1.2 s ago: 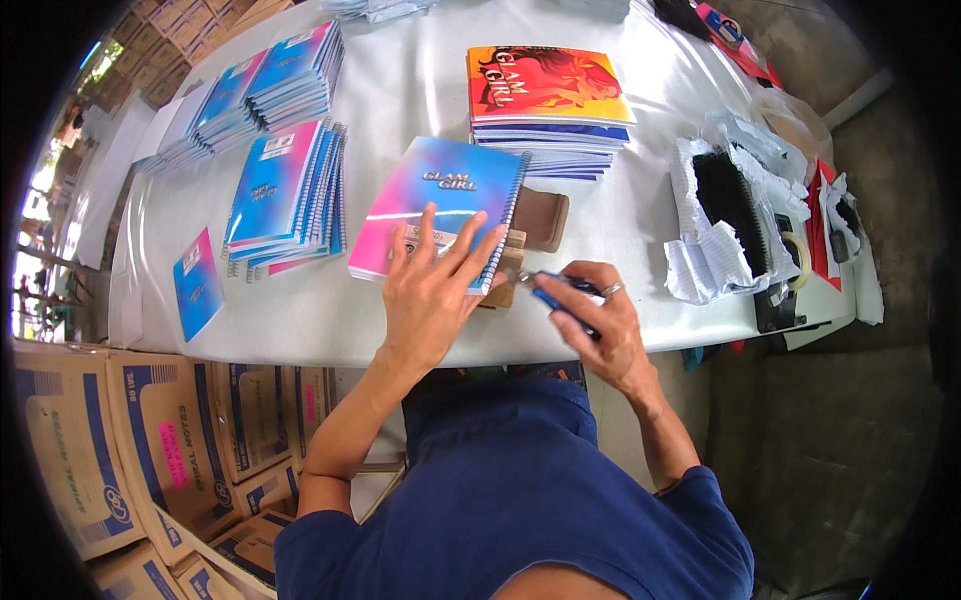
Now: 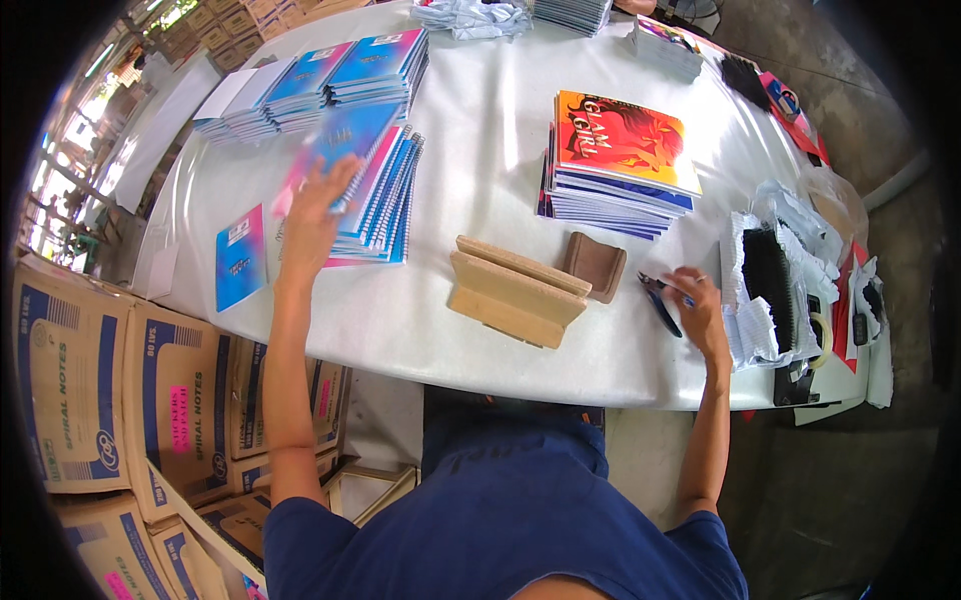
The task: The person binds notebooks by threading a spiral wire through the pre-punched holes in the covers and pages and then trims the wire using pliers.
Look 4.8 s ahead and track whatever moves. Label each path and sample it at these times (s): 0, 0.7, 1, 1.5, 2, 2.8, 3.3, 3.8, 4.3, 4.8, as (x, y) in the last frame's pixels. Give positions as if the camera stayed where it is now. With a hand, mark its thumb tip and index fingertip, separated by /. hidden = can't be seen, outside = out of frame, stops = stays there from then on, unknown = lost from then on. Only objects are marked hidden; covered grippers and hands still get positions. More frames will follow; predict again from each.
blue and pink spiral notebook: (341, 157) (339, 178) stops
red and orange Glam Girl notebook: (622, 139) (640, 152) (582, 258) (534, 271) (522, 272) (521, 268) (517, 267) stops
black spiral wire: hidden hidden hidden hidden hidden (730, 275) (697, 309) (688, 325) stops
left hand: (344, 213)/(357, 165) (495, 180)/(476, 125) (490, 215)/(521, 183) (474, 258)/(470, 201) (405, 246)/(384, 200) (610, 303)/(634, 234) (610, 298)/(626, 251) (614, 306)/(642, 259) (621, 315)/(647, 263) (607, 318)/(624, 265)
right hand: (674, 284)/(676, 267) (695, 204)/(711, 217) (611, 312)/(623, 299) (585, 323)/(594, 288) (767, 255)/(777, 259) (714, 266)/(704, 244) (643, 301)/(645, 277) (642, 312)/(644, 292) (634, 311)/(639, 293) (638, 319)/(649, 303)

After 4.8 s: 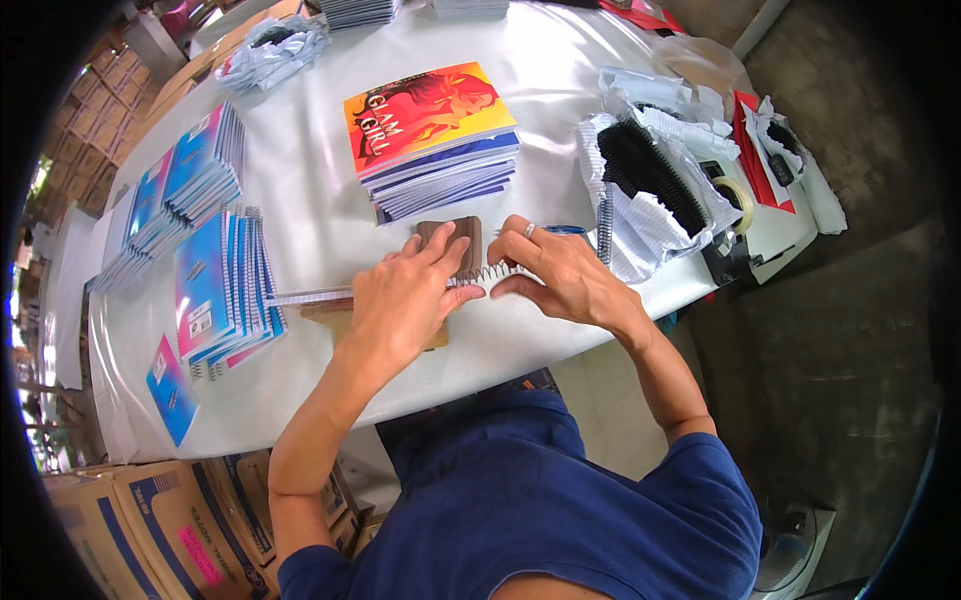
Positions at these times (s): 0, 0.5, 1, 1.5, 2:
black spiral wire: (563, 270) (568, 280) (534, 292) (534, 292) (552, 281)
brown rectangular pad: (451, 243) (451, 243) (461, 231) (453, 240) (473, 237)
left hand: (471, 297)/(466, 237) (467, 309)/(467, 246) (459, 300)/(441, 208) (455, 286)/(417, 184) (525, 300)/(580, 253)
right hand: (499, 285)/(503, 264) (489, 278)/(485, 270) (463, 258)/(449, 233) (469, 250)/(453, 238) (573, 304)/(550, 286)

